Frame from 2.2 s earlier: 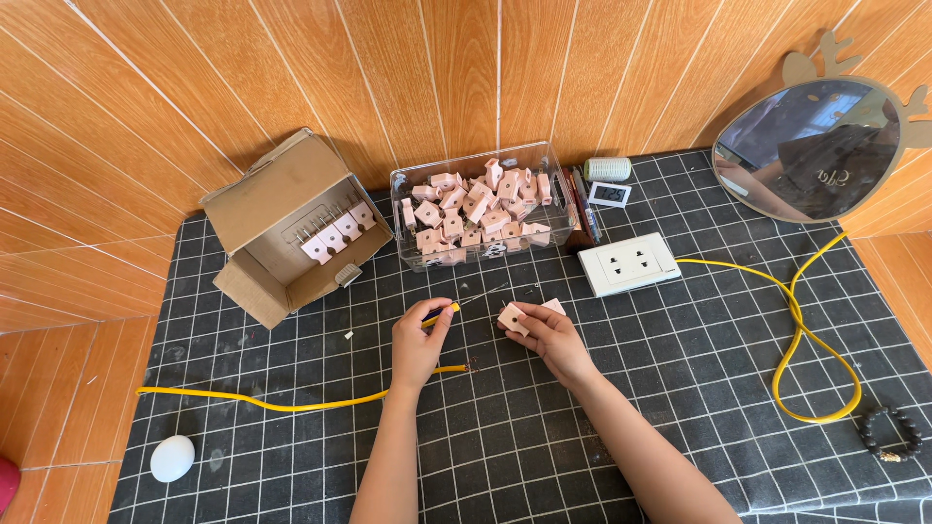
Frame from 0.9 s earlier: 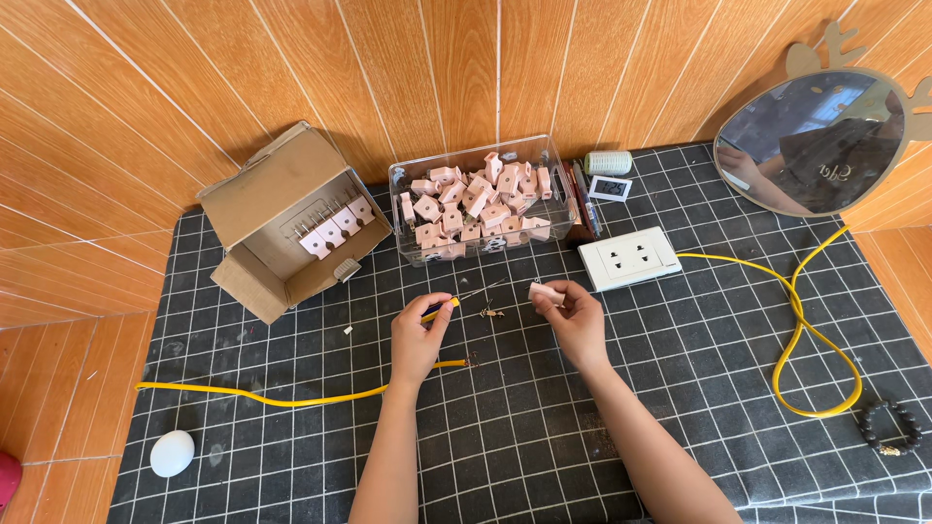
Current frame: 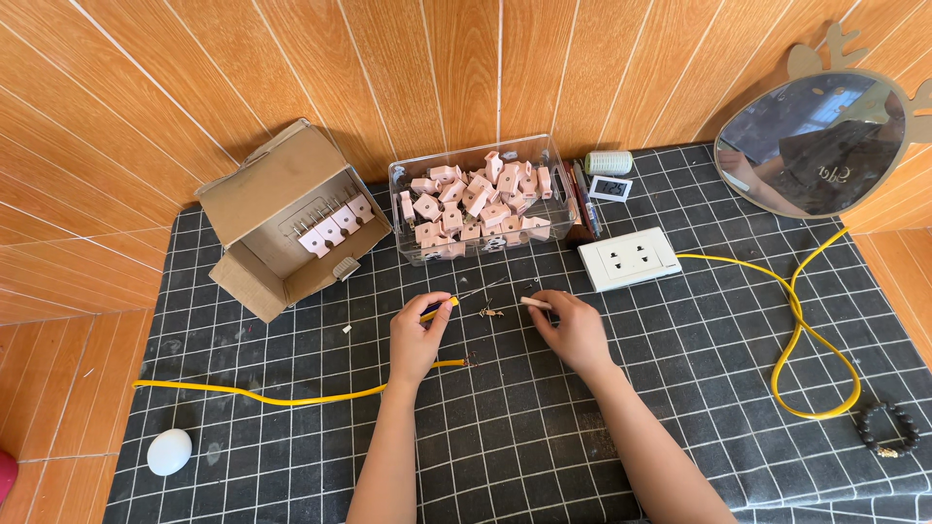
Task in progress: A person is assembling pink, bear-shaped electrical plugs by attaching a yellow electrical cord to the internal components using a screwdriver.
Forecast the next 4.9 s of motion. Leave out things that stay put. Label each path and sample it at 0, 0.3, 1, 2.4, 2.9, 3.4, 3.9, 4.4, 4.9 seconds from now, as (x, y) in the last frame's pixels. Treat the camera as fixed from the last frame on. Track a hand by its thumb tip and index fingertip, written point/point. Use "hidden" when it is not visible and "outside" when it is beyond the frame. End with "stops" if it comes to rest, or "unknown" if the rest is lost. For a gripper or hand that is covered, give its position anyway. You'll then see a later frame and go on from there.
yellow-handled screwdriver: (451, 303) (451, 302) (451, 303) (450, 302) (450, 303) (450, 303) (454, 303) (466, 315) (467, 315)
pink plug shell half: (536, 303) (548, 298) (548, 295) (565, 292) (565, 292) (565, 292) (565, 292) hidden hidden
small metal plug prong: (495, 313) (495, 313) (495, 313) (526, 313) (531, 319) (532, 316) (534, 298) stops
left hand: (448, 302)/(451, 293) (448, 302)/(450, 293) (448, 302)/(450, 292) (447, 302)/(450, 293) (446, 302)/(449, 293) (448, 302)/(450, 293) (451, 304)/(453, 295) (467, 320)/(465, 303) (469, 321)/(469, 308)
right hand: (534, 309)/(533, 302) (547, 305)/(549, 297) (546, 314)/(541, 309) (525, 309)/(524, 296) (530, 308)/(528, 308) (534, 300)/(532, 308) (538, 294)/(533, 287) stops

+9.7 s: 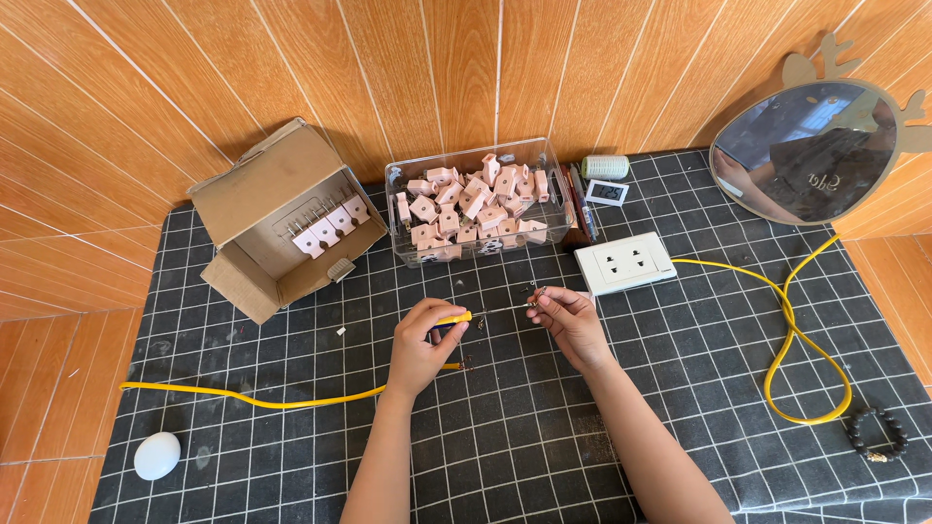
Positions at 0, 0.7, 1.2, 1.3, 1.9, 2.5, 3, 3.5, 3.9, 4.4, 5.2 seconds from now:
yellow-handled screwdriver: (467, 316) (467, 322) (469, 322) (469, 321) (443, 310) (444, 309) (444, 310) (443, 309) (443, 309) (451, 308) (464, 314)
small metal plug prong: (533, 298) (529, 305) (531, 304) (530, 305) (543, 324) hidden hidden hidden hidden (526, 320) (526, 320)
small metal plug prong: (479, 323) (479, 323) (479, 323) (479, 323) (479, 323) hidden hidden (503, 330) (509, 312) (528, 300) (540, 294)
left hand: (465, 324)/(467, 312) (455, 316)/(465, 320) (467, 324)/(469, 316) (468, 328)/(470, 313) (425, 300)/(441, 308) (426, 301)/(441, 307) (426, 301)/(441, 308) (425, 300)/(440, 307) (425, 300)/(440, 307) (441, 306)/(450, 307) (465, 319)/(464, 310)
right hand: (543, 296)/(536, 290) (534, 304)/(531, 298) (535, 302)/(532, 297) (536, 302)/(533, 297) (522, 316)/(520, 310) (496, 346)/(479, 326) (493, 345)/(489, 335) (500, 336)/(496, 327) (511, 319)/(506, 311) (536, 298)/(531, 285) (544, 296)/(536, 287)

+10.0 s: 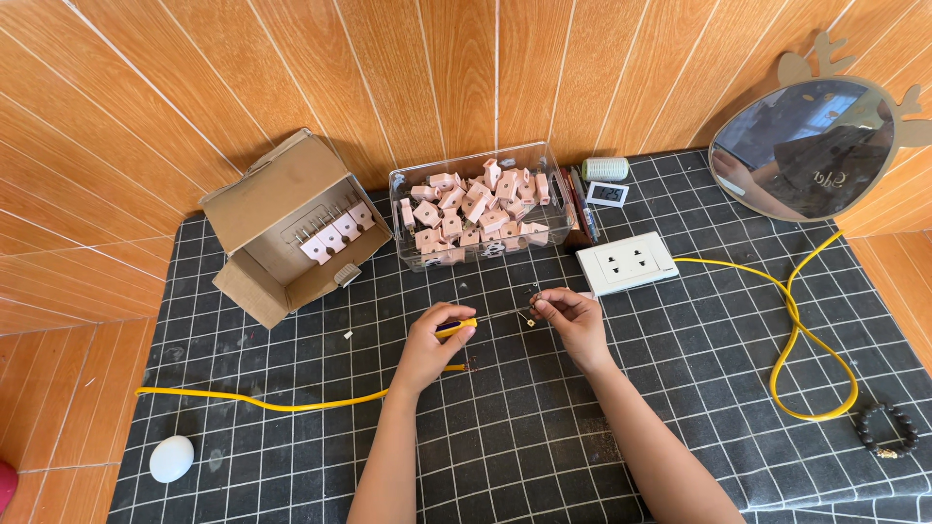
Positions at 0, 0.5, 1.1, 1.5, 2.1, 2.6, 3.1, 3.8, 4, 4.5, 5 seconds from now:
yellow-handled screwdriver: (472, 322) (449, 308) stops
loose yellow electrical cord: (299, 408) (299, 408) (299, 408) (299, 406) (317, 377) (320, 379) (322, 379) stops
small metal plug prong: (533, 304) (534, 300) (536, 295) (536, 297) (522, 316) (514, 329) (511, 332) (508, 331) (508, 333) (512, 331) (513, 325)
left hand: (473, 329)/(473, 314) (449, 311)/(448, 305) (440, 329)/(436, 318) (460, 375)/(459, 366) (488, 339)/(493, 331) (493, 342)/(500, 332) (494, 343)/(502, 335) (492, 342)/(500, 332) (492, 341)/(499, 333) (495, 343)/(503, 336) (485, 333)/(486, 334)
right hand: (538, 303)/(536, 298) (538, 300)/(537, 294) (540, 297)/(539, 291) (543, 297)/(541, 293) (530, 311)/(526, 308) (521, 323)/(518, 318) (519, 324)/(517, 320) (514, 327)/(510, 322) (513, 328)/(511, 322) (516, 320)/(515, 317) (517, 315)/(513, 316)

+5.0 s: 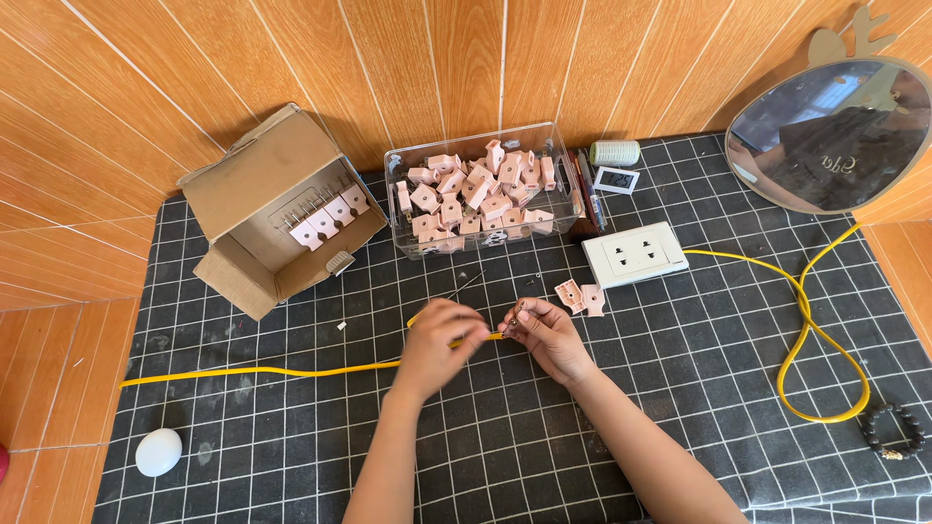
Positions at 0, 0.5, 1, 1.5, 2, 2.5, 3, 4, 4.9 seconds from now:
yellow-handled screwdriver: (443, 301) (447, 302) (453, 325) (453, 324) (455, 326) (458, 322) (459, 323) (463, 322) (476, 323)
small metal plug prong: (514, 320) (520, 309) (520, 314) (520, 312) (519, 312) (520, 312) (521, 311) (525, 309) (534, 305)
left hand: (485, 331)/(487, 331) (428, 304)/(439, 295) (453, 324)/(456, 318) (452, 327)/(456, 317) (449, 323)/(453, 326) (449, 324)/(456, 320) (445, 320)/(451, 312) (447, 315)/(452, 298) (473, 330)/(484, 317)
right hand: (519, 311)/(515, 311) (527, 304)/(522, 300) (528, 304)/(525, 301) (529, 303)/(527, 301) (527, 304)/(526, 302) (524, 305)/(524, 303) (524, 305)/(523, 302) (529, 303)/(529, 298) (538, 297)/(537, 293)

